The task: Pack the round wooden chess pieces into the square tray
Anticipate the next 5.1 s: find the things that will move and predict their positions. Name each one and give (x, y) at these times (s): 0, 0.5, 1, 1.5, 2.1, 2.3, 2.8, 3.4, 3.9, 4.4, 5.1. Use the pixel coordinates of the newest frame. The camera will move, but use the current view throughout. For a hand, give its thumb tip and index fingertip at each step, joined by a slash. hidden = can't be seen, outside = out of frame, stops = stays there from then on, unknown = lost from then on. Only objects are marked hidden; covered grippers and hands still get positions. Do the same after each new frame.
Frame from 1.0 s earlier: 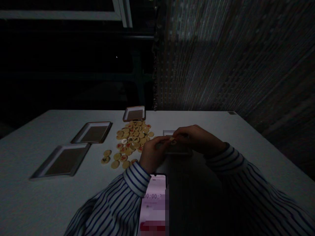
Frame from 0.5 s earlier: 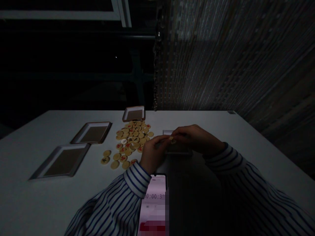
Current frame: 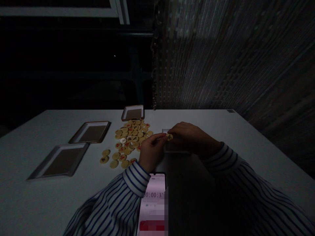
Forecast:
round wooden chess piece with dark character: (170, 137) (175, 138) (183, 138) (184, 141) (186, 144) (186, 144) hidden hidden hidden hidden hidden
left hand: (168, 138)/(167, 135) (168, 141)/(167, 136) (167, 152)/(169, 148) (167, 154)/(168, 152) stops
right hand: (171, 141)/(168, 135) (175, 140)/(173, 137) (184, 140)/(182, 140) (186, 143)/(185, 143) (188, 148)/(187, 149) (188, 148)/(185, 149) (187, 150)/(185, 151) stops

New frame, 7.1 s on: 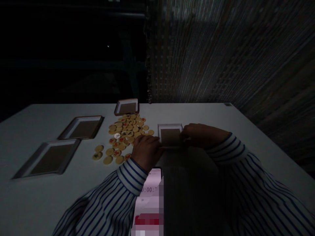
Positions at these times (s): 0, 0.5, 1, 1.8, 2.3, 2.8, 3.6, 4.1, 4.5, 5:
left hand: (163, 149)/(163, 146) (162, 144)/(161, 140) (156, 137)/(156, 133) (131, 136)/(129, 132) (101, 139)/(102, 134) (82, 142)/(84, 139) (90, 151)/(91, 148) (94, 157)/(95, 151) (96, 159)/(95, 152) (97, 159)/(96, 154)
right hand: (188, 144)/(184, 144) (189, 130)/(186, 131) (183, 128)/(180, 124) (179, 126)/(172, 121) (162, 123)/(158, 119) (142, 128)/(141, 127) (99, 144)/(102, 142) (101, 146)/(99, 144) stops

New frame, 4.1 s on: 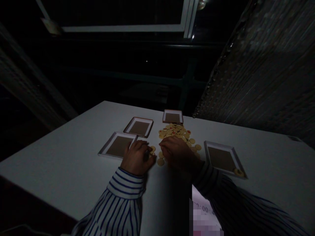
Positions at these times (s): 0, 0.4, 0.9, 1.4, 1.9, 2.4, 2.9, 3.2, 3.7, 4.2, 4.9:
round wooden chess piece with dark character: (152, 153) (152, 153) (152, 153) (151, 154) (152, 151) (154, 150) (156, 150) (160, 150) (170, 152) (182, 152) (193, 152)
left hand: (153, 156)/(152, 150) (152, 159)/(150, 151) (152, 158)/(150, 153) (152, 158)/(150, 151) (153, 154)/(151, 148) (156, 153)/(154, 147) (159, 154)/(156, 147) (162, 154)/(160, 147) (172, 157)/(168, 149) (183, 158)/(181, 150) (194, 157)/(193, 150)
right hand: (163, 148)/(159, 146) (163, 150)/(160, 147) (163, 150)/(159, 147) (164, 150)/(159, 147) (164, 149)/(160, 146) (165, 146)/(161, 144) (171, 146)/(167, 143) (176, 147)/(171, 143) (184, 149)/(178, 145) (197, 151)/(190, 147) (211, 150)/(202, 144)

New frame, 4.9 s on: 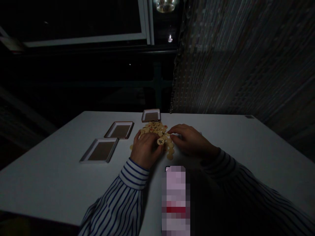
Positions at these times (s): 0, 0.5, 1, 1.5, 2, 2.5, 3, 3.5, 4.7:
round wooden chess piece with dark character: (160, 141) (165, 138) (171, 134) (174, 135) (177, 137) (178, 138) (180, 137) (180, 136) (183, 137)
left hand: (161, 145)/(160, 139) (166, 141)/(165, 135) (171, 138)/(171, 132) (173, 138)/(173, 132) (175, 140)/(176, 134) (178, 142)/(177, 136) (179, 141)/(178, 136) (177, 138)/(177, 135) (180, 140)/(180, 137)
right hand: (172, 136)/(167, 133) (177, 133)/(173, 131) (181, 133)/(176, 130) (183, 132)/(178, 130) (185, 133)/(180, 132) (181, 137)/(177, 137) (182, 136)/(178, 135) (184, 138)/(179, 134) (185, 141)/(181, 136)

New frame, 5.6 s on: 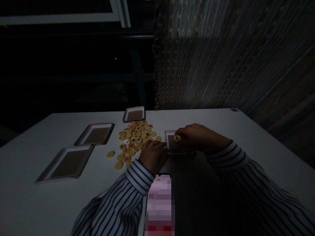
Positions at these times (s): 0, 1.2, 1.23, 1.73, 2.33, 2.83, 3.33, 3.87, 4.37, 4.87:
round wooden chess piece with dark character: (177, 138) (184, 145) (184, 145) hidden hidden hidden hidden hidden hidden hidden
right hand: (179, 140)/(178, 138) (186, 146)/(188, 147) (186, 146)/(188, 148) (187, 151)/(187, 150) (188, 152)/(187, 152) (188, 151)/(185, 152) (188, 152)/(185, 152) (184, 151)/(183, 150) (183, 150)/(181, 148) (182, 151)/(179, 148)

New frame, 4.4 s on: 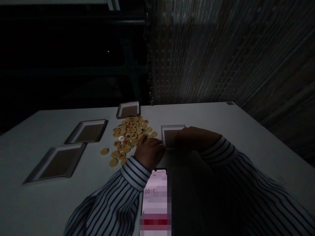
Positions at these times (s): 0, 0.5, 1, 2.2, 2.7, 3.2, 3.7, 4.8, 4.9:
right hand: (179, 145)/(177, 143) (178, 146)/(175, 143) (184, 146)/(181, 147) (184, 146)/(182, 146) (186, 145)/(186, 147) (186, 146)/(186, 147) (184, 146)/(181, 148) (184, 145)/(184, 148) (184, 145)/(184, 148)

